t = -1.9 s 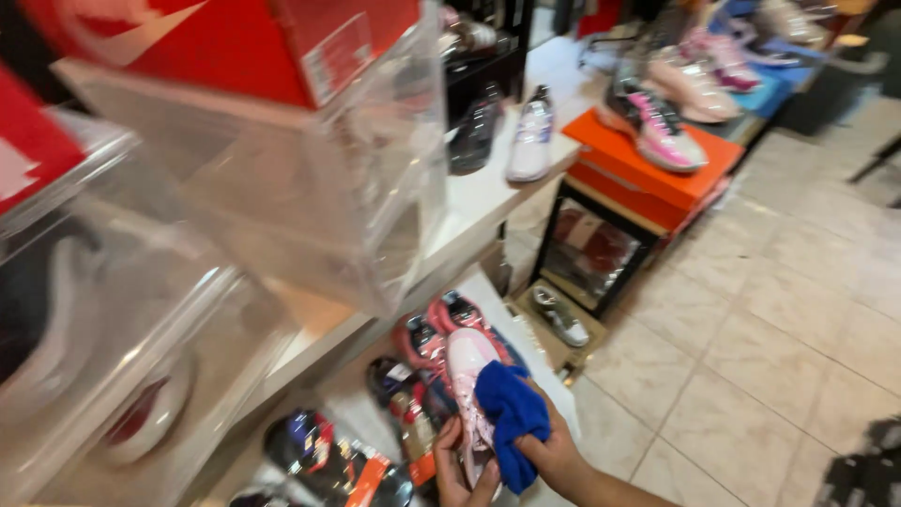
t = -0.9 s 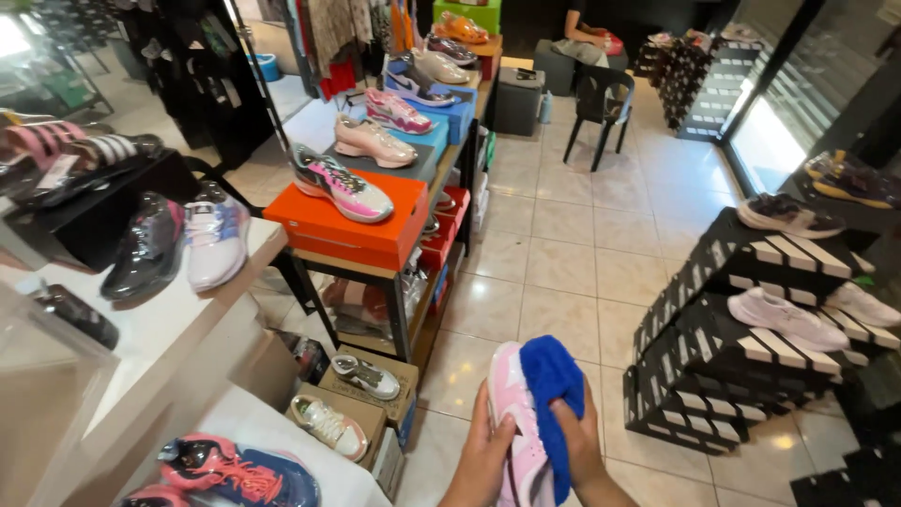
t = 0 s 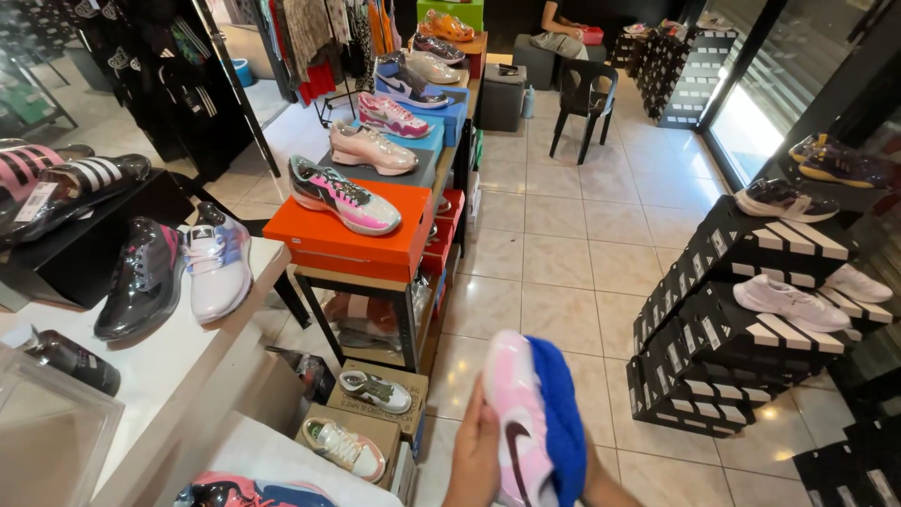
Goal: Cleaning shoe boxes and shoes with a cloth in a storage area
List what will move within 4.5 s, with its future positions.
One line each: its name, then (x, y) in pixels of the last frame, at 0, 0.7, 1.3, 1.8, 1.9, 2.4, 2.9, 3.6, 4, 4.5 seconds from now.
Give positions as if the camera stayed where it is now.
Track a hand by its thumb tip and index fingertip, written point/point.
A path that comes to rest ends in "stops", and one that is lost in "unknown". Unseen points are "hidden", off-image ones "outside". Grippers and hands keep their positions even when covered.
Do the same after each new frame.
blue cloth: (560, 415) (550, 411) (520, 435) (542, 443) (541, 461) (629, 491) outside outside outside outside
small pink Nike sneaker with black swoosh: (517, 420) (500, 371) (482, 362) (499, 403) (507, 406) (630, 418) (836, 484) outside outside outside
left hand: (494, 410)/(490, 375) (475, 382)/(460, 344) (455, 374)/(453, 342) (478, 388)/(499, 375) (482, 388)/(497, 371) (620, 446)/(613, 389) outside/(814, 455) outside outside outside
right hand: (566, 394)/(563, 375) (540, 432)/(563, 385) (504, 473)/(539, 431) (536, 450)/(542, 407) (535, 446)/(542, 409) (635, 497)/(654, 462) outside outside outside outside

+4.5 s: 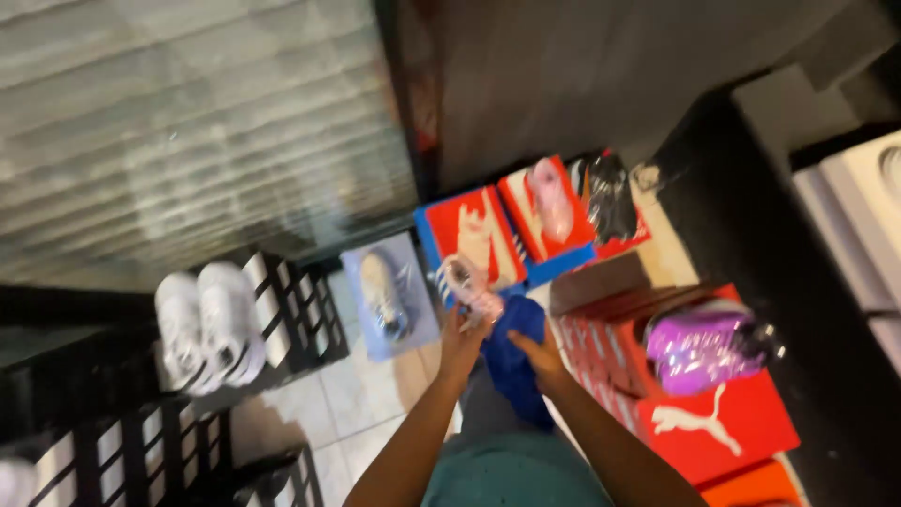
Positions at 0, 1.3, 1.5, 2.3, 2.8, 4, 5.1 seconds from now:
blue cloth: (515, 355) (497, 323) (464, 332) (425, 416) (428, 328) (423, 382) (310, 497)
small pink Nike sneaker with black swoosh: (472, 289) (484, 238) stops
cream sneaker with orange sole and green swoosh: (381, 293) (381, 293) (381, 293) (381, 293) (381, 293) (364, 383) outside
left hand: (490, 317)/(463, 297) (432, 336)/(422, 330) (404, 367)/(396, 362) (369, 458)/(368, 451) (398, 348)/(401, 347) (322, 398)/(335, 375) outside
right hand: (499, 334)/(521, 310) (486, 316)/(492, 288) (449, 329)/(450, 296) (402, 401)/(414, 368) (426, 314)/(437, 304) (379, 327)/(383, 315) (297, 505)/(311, 434)

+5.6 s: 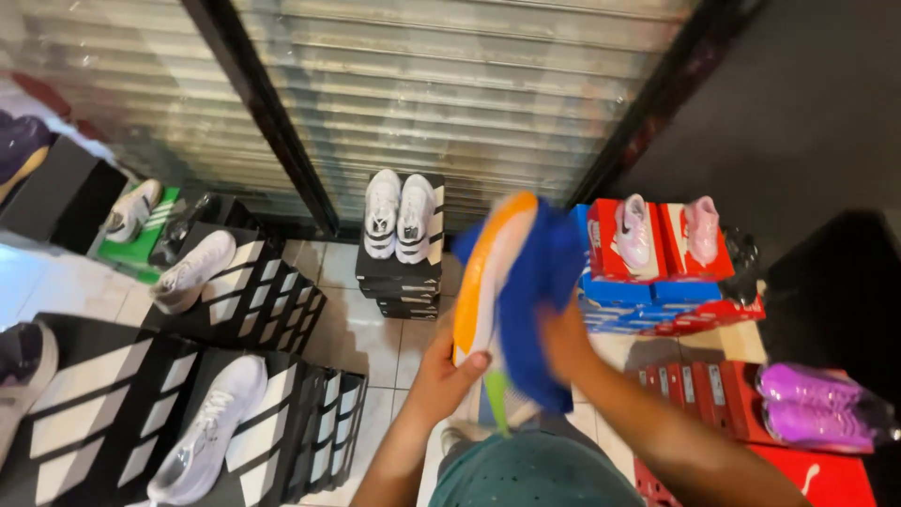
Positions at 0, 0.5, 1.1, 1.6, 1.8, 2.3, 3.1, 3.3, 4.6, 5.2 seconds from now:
blue cloth: (542, 296) (471, 287) (527, 260) (506, 283) (483, 280) (538, 341) (495, 286) (554, 283) (558, 312) (551, 317)
cream sneaker with orange sole and green swoosh: (490, 303) (467, 230) (482, 307) (447, 244) (400, 224) (417, 280) (459, 293) (495, 323) (508, 278) (498, 303)
left hand: (486, 353)/(471, 297) (475, 355)/(467, 310) (472, 353)/(461, 308) (459, 308)/(418, 264) (414, 290)/(404, 261) (371, 298)/(398, 273) (463, 315)/(455, 280) (463, 320)/(480, 309) (481, 326)/(472, 263) (469, 348)/(461, 283)
right hand: (490, 337)/(528, 263) (442, 383)/(438, 322) (517, 276)/(543, 223) (490, 320)/(503, 238) (465, 369)/(466, 334) (512, 368)/(546, 312) (476, 296)/(520, 235) (539, 233)/(558, 206) (532, 302)/(553, 264) (518, 308)/(560, 240)

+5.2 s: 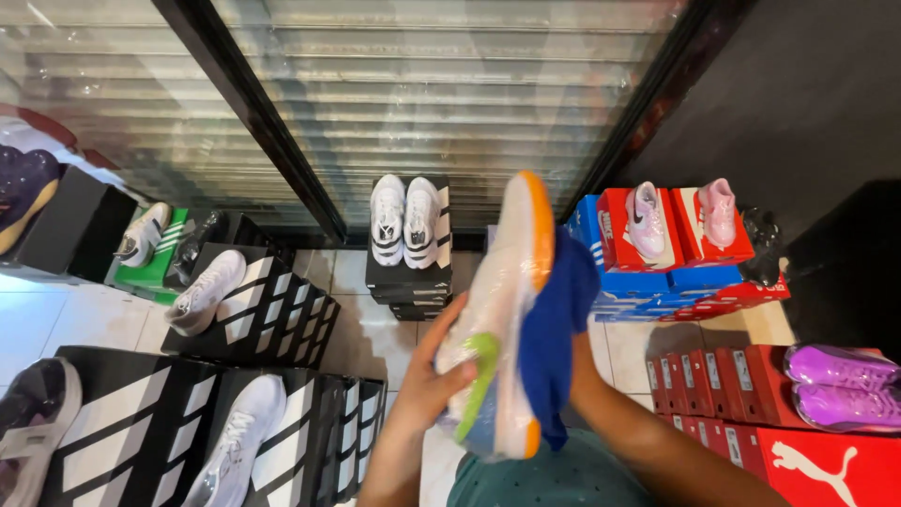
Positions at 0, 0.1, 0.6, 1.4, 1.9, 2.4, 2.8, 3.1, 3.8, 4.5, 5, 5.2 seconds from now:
blue cloth: (558, 327) (544, 331) (536, 294) (526, 316) (469, 393) (532, 346) (553, 311) (545, 343) (576, 357) (555, 297) (560, 309) (563, 353)
cream sneaker with orange sole and green swoosh: (501, 317) (495, 323) (474, 349) (475, 351) (486, 290) (480, 305) (498, 297) (505, 294) (523, 324) (529, 272) (526, 289) (529, 326)
lavender Nike shoe box with JA logo: (493, 237) (493, 237) (493, 237) (493, 237) (493, 237) (493, 237) (493, 237) (493, 237) (493, 237) (493, 237) (509, 241) (508, 278)
left hand: (475, 365)/(463, 296) (464, 371)/(458, 306) (441, 391)/(456, 327) (437, 379)/(465, 330) (434, 362)/(451, 318) (440, 361)/(446, 301) (486, 364)/(463, 305) (508, 379)/(493, 308) (508, 327)/(490, 314) (518, 281)/(506, 279) (502, 307)/(485, 306) (497, 342)/(479, 339)
right hand: (523, 321)/(562, 245) (531, 320)/(575, 238) (544, 362)/(541, 252) (527, 349)/(535, 296) (500, 459)/(483, 393) (527, 379)/(539, 327) (552, 243)/(535, 240) (533, 295)/(520, 287) (560, 317)/(562, 320) (549, 283)/(550, 286) (553, 297)/(554, 299) (558, 340)/(562, 346)

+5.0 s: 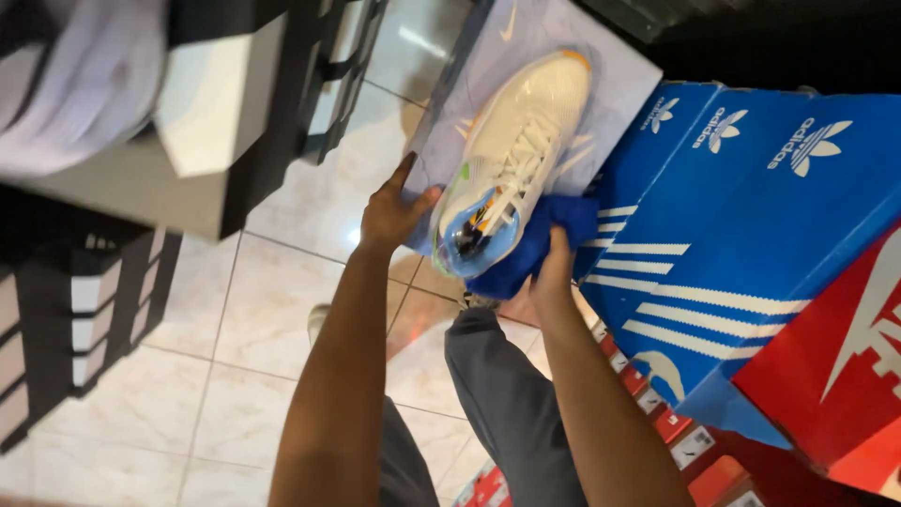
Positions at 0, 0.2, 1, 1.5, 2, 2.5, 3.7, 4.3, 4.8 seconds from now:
blue cloth: (542, 242) (499, 314) (379, 300) (314, 287) (306, 253) (409, 171) (181, 248) (220, 222) (183, 283)
cream sneaker with orange sole and green swoosh: (510, 162) (472, 243) (308, 273) (252, 315) (251, 308) (334, 225) (452, 147) stops
lavender Nike shoe box with JA logo: (528, 134) (487, 202) (301, 245) (236, 295) (236, 295) (236, 295) (257, 284) (256, 303) (269, 292)
left hand: (438, 191)/(410, 157) (391, 267)/(366, 230) (243, 325)/(227, 301) (197, 382)/(176, 338) (221, 382)/(193, 310) (303, 295)/(277, 212) (208, 328)/(202, 340) (198, 336)/(180, 336) (193, 348)/(201, 346)
right hand: (545, 215)/(546, 212) (504, 296)/(506, 292) (371, 312)/(389, 295) (325, 278)/(304, 242) (298, 259)/(265, 201) (406, 169)/(392, 95) (254, 289)/(180, 288) (266, 284)/(225, 270) (194, 326)/(182, 303)

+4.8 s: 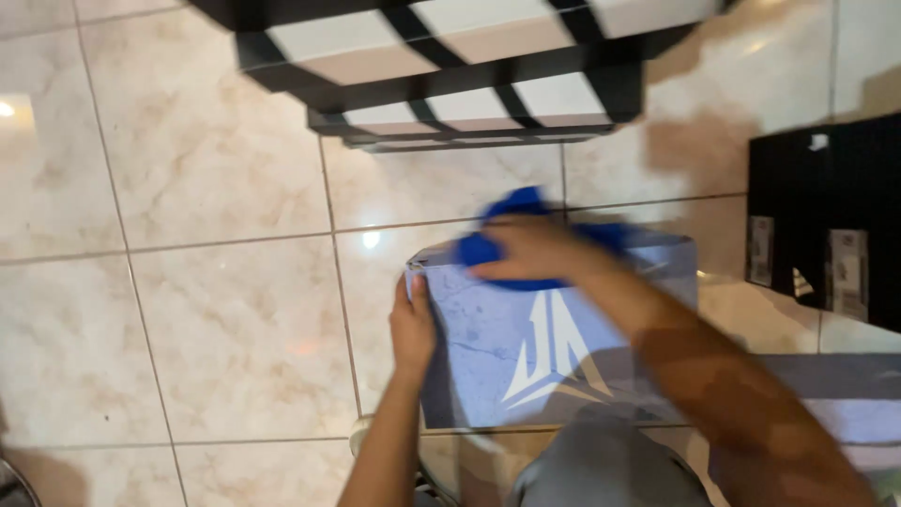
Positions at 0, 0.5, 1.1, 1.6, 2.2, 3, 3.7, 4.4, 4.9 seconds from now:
blue cloth: (524, 239) (472, 242) (499, 251) (580, 261) (495, 291) (673, 269) (651, 265) (702, 356) (688, 335)
lavender Nike shoe box with JA logo: (556, 335) (563, 340) (552, 330) (545, 327) (568, 326) (545, 304) (536, 300) (552, 315) (560, 302)
left hand: (417, 271)/(395, 265) (418, 276)/(416, 272) (408, 266)/(411, 263) (398, 257)/(404, 253) (412, 250)/(419, 243) (410, 241)/(414, 239) (433, 238)/(408, 238) (428, 248)/(394, 233) (408, 299)/(398, 296)
right hand: (476, 276)/(477, 237) (430, 276)/(438, 247) (450, 298)/(438, 251) (492, 322)/(497, 271) (455, 352)/(438, 291) (583, 324)/(597, 288) (560, 298)/(584, 242) (679, 310)/(696, 291) (724, 287)/(708, 282)

